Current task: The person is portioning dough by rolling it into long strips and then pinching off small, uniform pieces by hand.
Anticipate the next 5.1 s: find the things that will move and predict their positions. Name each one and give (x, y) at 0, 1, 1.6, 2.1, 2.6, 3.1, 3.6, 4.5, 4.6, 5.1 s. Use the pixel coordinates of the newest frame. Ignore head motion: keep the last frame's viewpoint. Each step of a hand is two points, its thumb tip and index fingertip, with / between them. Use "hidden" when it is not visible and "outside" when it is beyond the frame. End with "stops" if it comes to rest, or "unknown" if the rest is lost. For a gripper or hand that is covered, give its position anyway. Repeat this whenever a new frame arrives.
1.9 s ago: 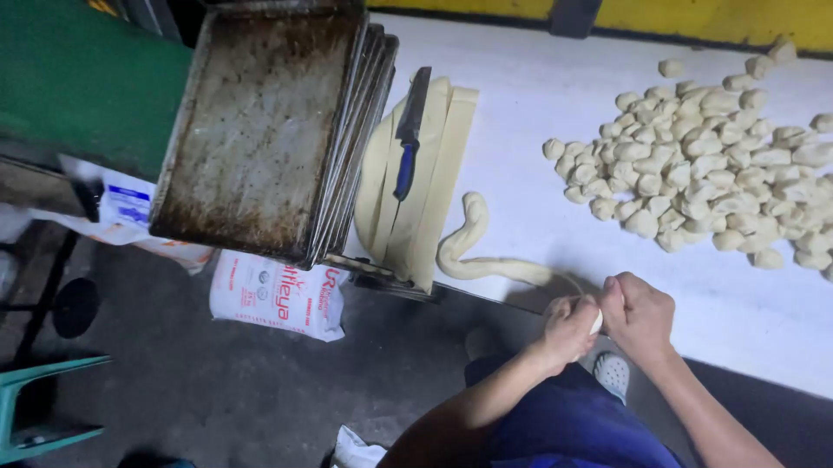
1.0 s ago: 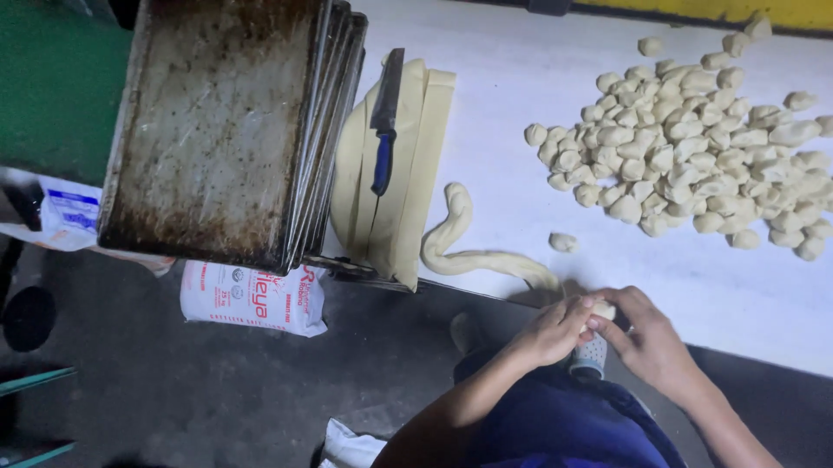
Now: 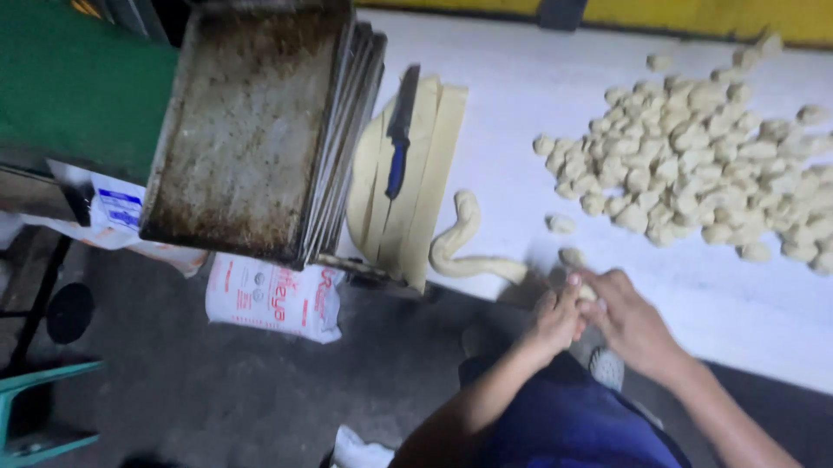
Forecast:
rolled dough rope: (501, 268) (488, 267) (479, 269) (466, 278) (455, 271) (458, 286) (447, 287) (444, 281) (445, 282) (453, 281)
left hand: (574, 273)/(585, 319) (588, 284)/(596, 310) (563, 272)/(582, 306) (559, 288)/(562, 298) (546, 283)/(559, 308) (535, 272)/(560, 284) (513, 268)/(526, 281) (522, 237)/(516, 241) (515, 257)/(527, 279) (538, 278)/(539, 278)
right hand: (584, 305)/(576, 269) (590, 267)/(583, 287) (571, 293)/(569, 264) (585, 296)/(598, 247) (558, 261)/(571, 287) (549, 296)/(548, 285) (542, 263)/(553, 229) (524, 297)/(514, 270) (526, 281)/(522, 260) (543, 247)/(560, 203)

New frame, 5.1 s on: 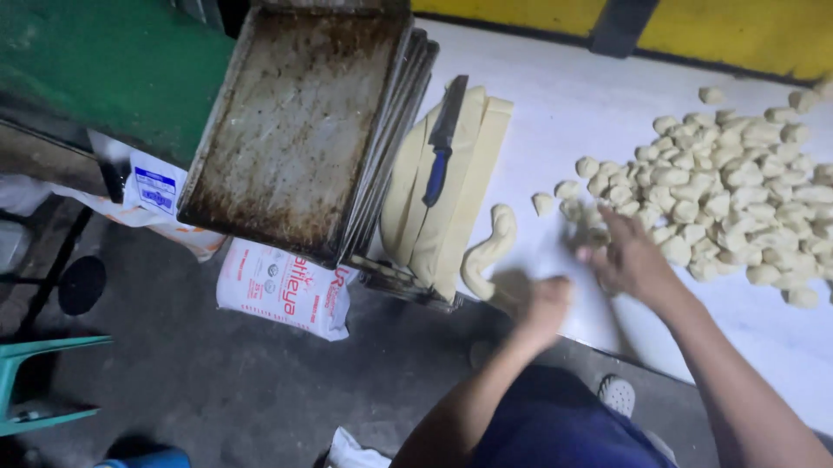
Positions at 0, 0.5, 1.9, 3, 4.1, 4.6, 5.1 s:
rolled dough rope: (478, 283) (485, 280) (493, 266) (496, 257) (539, 272) (534, 262) (525, 265)
left hand: (567, 290)/(567, 290) (557, 257)/(580, 293) (573, 233)/(567, 241) (569, 250)/(576, 280) (644, 316)/(630, 329) (580, 249)/(599, 282) (560, 246)/(569, 267)
right hand: (580, 258)/(601, 215) (581, 275)/(570, 272) (565, 298)/(557, 268) (579, 248)/(575, 248) (631, 209)/(635, 213) (596, 268)/(588, 250) (590, 255)/(610, 216)

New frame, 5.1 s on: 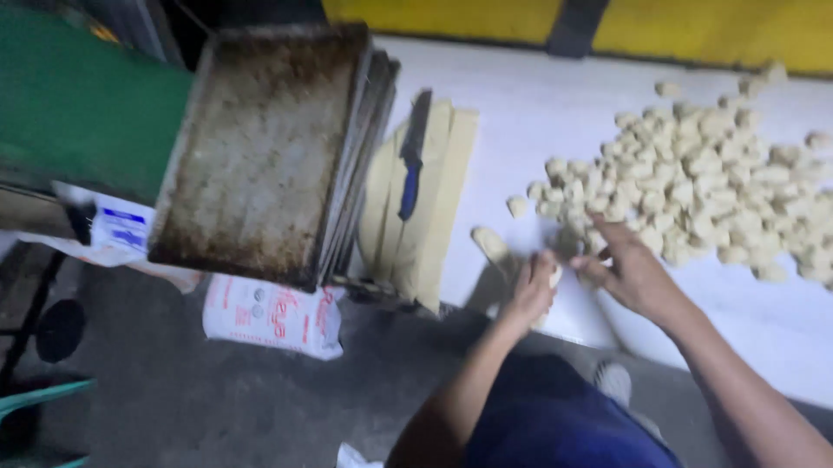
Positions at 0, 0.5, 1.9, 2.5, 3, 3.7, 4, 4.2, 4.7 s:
rolled dough rope: (510, 270) (536, 277) (530, 317) (519, 311) (556, 302) (545, 293) (566, 292) (567, 277) (565, 281)
small dough piece: hidden hidden (600, 252) (562, 228) hidden hidden hidden hidden hidden
left hand: (542, 249)/(554, 269) (584, 272)/(592, 314) (530, 274)/(542, 299) (536, 251)/(545, 256) (551, 241)/(568, 303) (554, 217)/(563, 248) (574, 234)/(581, 274) (576, 239)/(583, 259) (570, 231)/(587, 267)
right hand: (572, 257)/(588, 216) (601, 273)/(593, 279) (564, 284)/(590, 246) (551, 292)/(547, 258) (563, 276)/(564, 259) (558, 279)/(554, 252) (585, 234)/(575, 244) (590, 201)/(597, 219) (578, 254)/(575, 232)

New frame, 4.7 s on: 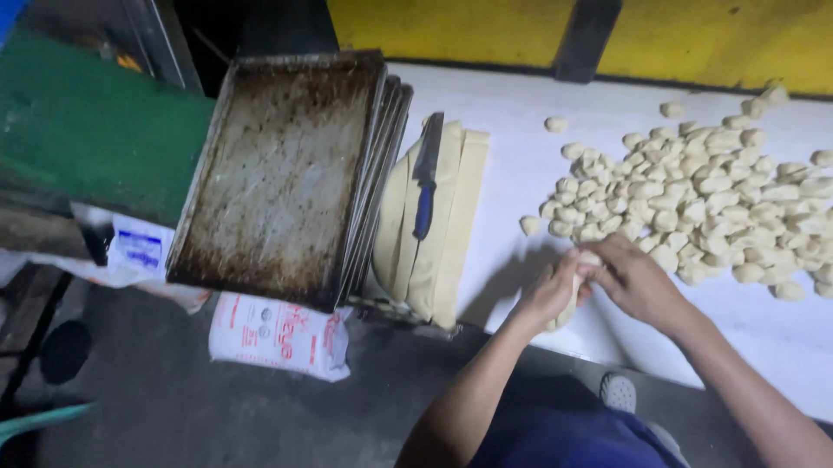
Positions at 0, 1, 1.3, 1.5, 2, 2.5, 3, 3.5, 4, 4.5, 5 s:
rolled dough rope: (571, 296) (573, 289) (537, 290) (548, 283) (561, 300) (549, 291) (552, 294) (518, 290) (548, 289) (537, 282) (546, 274)
left hand: (574, 248)/(591, 282) (580, 232)/(593, 267) (609, 258)/(610, 259) (566, 208)/(561, 221) (569, 241)/(578, 280) (555, 229)/(560, 237) (549, 246)/(556, 265) (520, 242)/(531, 262) (547, 244)/(554, 270) (525, 248)/(541, 270) (644, 310)/(642, 315)
right hand: (583, 270)/(578, 248) (593, 238)/(585, 241) (597, 196)/(609, 184) (557, 281)/(556, 245) (582, 233)/(575, 246) (561, 276)/(555, 259) (558, 222)/(564, 236) (528, 274)/(529, 251) (556, 210)/(564, 226) (541, 273)/(538, 248) (575, 193)/(587, 201)

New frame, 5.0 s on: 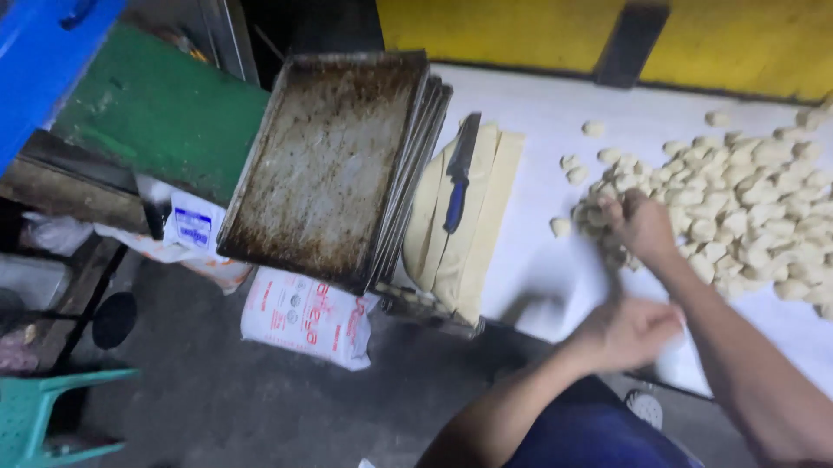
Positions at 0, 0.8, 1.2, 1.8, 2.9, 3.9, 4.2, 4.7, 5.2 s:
rolled dough rope: (575, 281) (592, 268) (574, 297) (597, 277) (599, 286) hidden hidden hidden hidden
left hand: (676, 324)/(673, 330) (586, 245)/(589, 274) (563, 246)/(577, 263) (603, 270)/(601, 278) (588, 255)/(599, 291) (576, 255)/(590, 307) (611, 287)/(621, 307) (607, 278)/(603, 285) (591, 280)/(573, 289)
right hand: (611, 203)/(623, 212) (598, 220)/(600, 236) (578, 305)/(569, 280) (606, 214)/(616, 229) (607, 245)/(607, 264) (602, 269)/(608, 278) (632, 294)/(628, 305) (694, 270)/(689, 262) (622, 245)/(621, 229)

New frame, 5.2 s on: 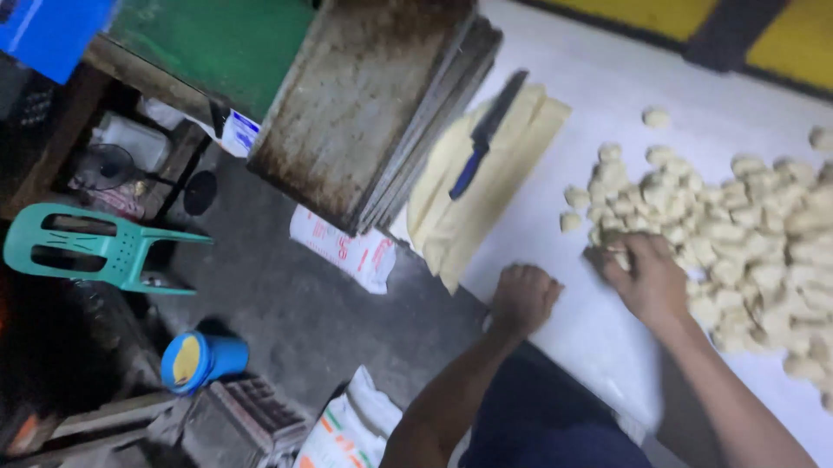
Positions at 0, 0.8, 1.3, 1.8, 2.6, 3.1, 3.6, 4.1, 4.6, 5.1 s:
blue-handled knife: (484, 137) (484, 140) (600, 138) (599, 107) stops
flat dough strip: hidden (476, 161) (476, 164) (468, 155) (480, 163) (491, 274) (632, 382) (646, 384) (616, 373) (644, 373)
left hand: (562, 287)/(543, 289) (443, 258)/(447, 248) (452, 258)/(440, 238) (446, 247)/(437, 236) (447, 220)/(447, 207) (459, 248)/(453, 204) (535, 326)/(541, 285) (572, 313)/(564, 294) (554, 323)/(571, 297) (584, 317)/(600, 291)
right hand: (605, 262)/(614, 244) (442, 169)/(467, 143) (557, 176)/(575, 171) (568, 143)/(600, 129) (499, 114)/(513, 109) unknown

